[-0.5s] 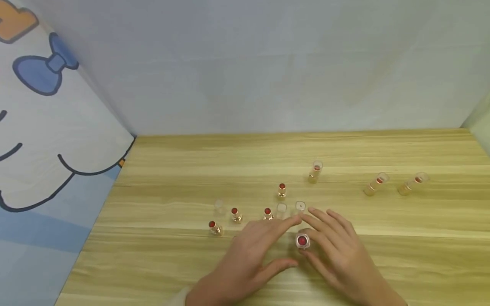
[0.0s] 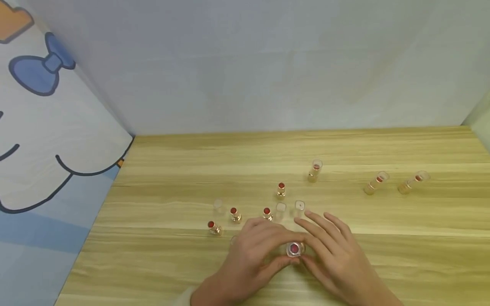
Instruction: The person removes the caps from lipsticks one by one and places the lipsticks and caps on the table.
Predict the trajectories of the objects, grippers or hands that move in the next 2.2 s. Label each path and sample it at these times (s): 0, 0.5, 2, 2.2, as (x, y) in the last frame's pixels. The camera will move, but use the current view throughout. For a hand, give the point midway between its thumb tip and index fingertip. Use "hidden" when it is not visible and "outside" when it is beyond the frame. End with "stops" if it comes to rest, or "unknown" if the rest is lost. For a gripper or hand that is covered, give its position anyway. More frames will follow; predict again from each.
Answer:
clear plastic lipstick cap: (294, 249) (291, 246) (285, 243) (286, 246)
left hand: (297, 245) (293, 244) (286, 242) (284, 242)
right hand: (291, 240) (291, 245) (296, 247) (304, 242)

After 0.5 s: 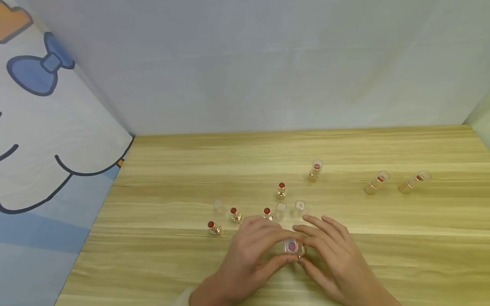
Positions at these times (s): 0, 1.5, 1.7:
right hand: (291, 245) (296, 247) (305, 242)

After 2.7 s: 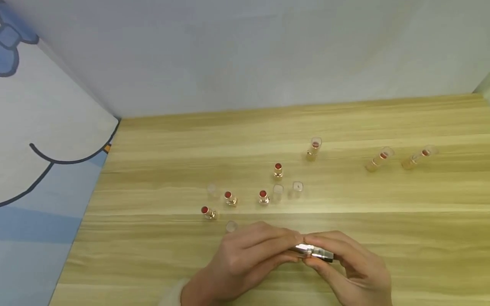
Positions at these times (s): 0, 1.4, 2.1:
red lipstick in gold tube: (315, 252) (312, 246) (309, 238)
clear plastic lipstick cap: (297, 248) (295, 244) (295, 237)
left hand: (295, 245) (294, 240) (292, 232)
right hand: (301, 247) (299, 243) (300, 229)

